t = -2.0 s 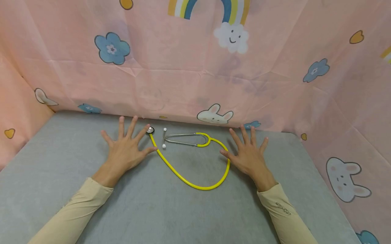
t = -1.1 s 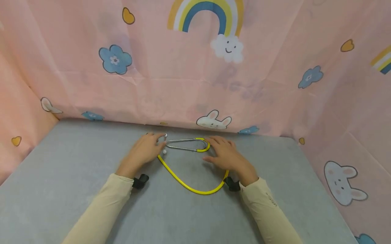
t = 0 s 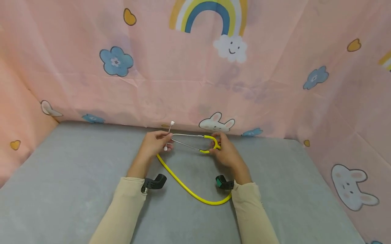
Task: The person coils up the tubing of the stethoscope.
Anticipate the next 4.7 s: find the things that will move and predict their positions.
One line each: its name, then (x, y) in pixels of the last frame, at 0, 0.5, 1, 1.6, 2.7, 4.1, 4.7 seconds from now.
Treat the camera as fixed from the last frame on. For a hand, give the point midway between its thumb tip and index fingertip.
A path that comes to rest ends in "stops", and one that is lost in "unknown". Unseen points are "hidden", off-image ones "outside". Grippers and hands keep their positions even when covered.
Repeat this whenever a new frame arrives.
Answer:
yellow stethoscope: (195, 145) (194, 135) (194, 132) (193, 133) (202, 153) (204, 126) (197, 118)
left hand: (178, 134) (174, 127) (172, 125) (172, 127) (186, 136) (185, 121) (182, 121)
right hand: (216, 141) (224, 135) (246, 125) (254, 127) (215, 134) (192, 128) (187, 134)

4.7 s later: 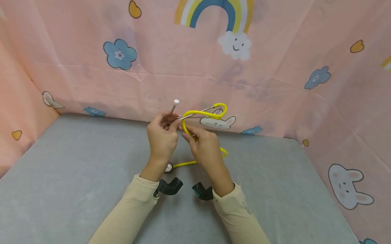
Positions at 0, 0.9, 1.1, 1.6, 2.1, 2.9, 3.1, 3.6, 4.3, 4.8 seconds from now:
yellow stethoscope: (199, 114) (201, 140) (202, 148) (208, 141) (208, 129) (194, 117) (196, 118) (195, 132) (189, 133) (198, 144)
left hand: (185, 117) (187, 124) (190, 130) (199, 133) (194, 126) (187, 126) (189, 126) (198, 132) (186, 135) (195, 143)
right hand: (189, 130) (215, 126) (218, 128) (222, 120) (210, 126) (191, 137) (194, 137) (201, 135) (198, 129) (212, 128)

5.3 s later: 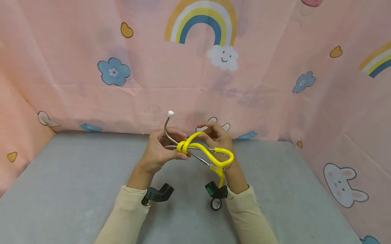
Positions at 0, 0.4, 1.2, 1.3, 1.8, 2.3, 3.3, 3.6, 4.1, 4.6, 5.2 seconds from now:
yellow stethoscope: (195, 148) (181, 126) (181, 126) (183, 128) (189, 143) (193, 149) (200, 151) (203, 155) (207, 153) (198, 143) (175, 120)
left hand: (194, 148) (177, 130) (180, 128) (183, 130) (192, 144) (195, 150) (201, 154) (203, 155) (208, 152) (198, 144) (175, 124)
right hand: (203, 132) (187, 141) (184, 149) (186, 148) (196, 142) (201, 142) (213, 132) (215, 133) (216, 133) (210, 137) (187, 147)

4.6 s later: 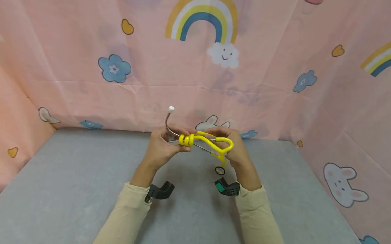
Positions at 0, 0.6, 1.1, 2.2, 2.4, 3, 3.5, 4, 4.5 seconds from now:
yellow stethoscope: (198, 141) (175, 118) (170, 117) (191, 144) (194, 146) (197, 152) (201, 153) (201, 151) (203, 154)
left hand: (197, 142) (175, 121) (171, 119) (192, 145) (195, 147) (195, 152) (200, 154) (200, 153) (202, 156)
right hand: (210, 135) (186, 145) (181, 150) (201, 138) (203, 138) (212, 139) (213, 132) stops

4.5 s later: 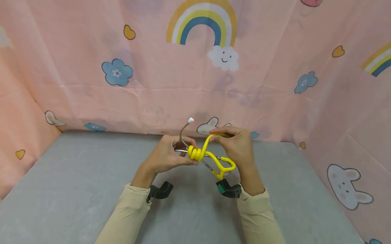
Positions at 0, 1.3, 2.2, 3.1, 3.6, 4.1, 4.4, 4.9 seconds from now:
yellow stethoscope: (203, 155) (179, 123) (175, 119) (180, 125) (187, 148) (193, 159) (192, 159) (186, 141)
left hand: (202, 157) (177, 126) (172, 122) (179, 128) (185, 148) (190, 156) (187, 155) (180, 139)
right hand: (215, 134) (193, 136) (186, 143) (190, 144) (198, 145) (209, 144) (209, 142) (198, 141)

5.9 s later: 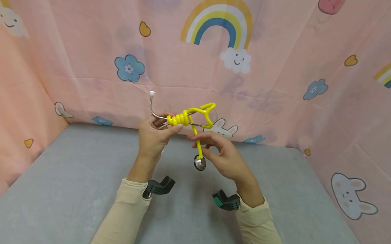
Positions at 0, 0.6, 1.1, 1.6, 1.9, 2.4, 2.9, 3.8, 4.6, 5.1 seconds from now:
yellow stethoscope: (186, 119) (196, 124) (200, 123) (201, 122) (195, 120) (203, 123) (208, 125) (201, 123) (197, 127) (198, 133)
left hand: (183, 121) (193, 126) (197, 126) (199, 126) (194, 124) (201, 127) (207, 130) (199, 125) (194, 127) (194, 132)
right hand: (201, 144) (210, 138) (212, 132) (216, 131) (211, 132) (220, 130) (224, 127) (227, 124) (224, 129) (224, 135)

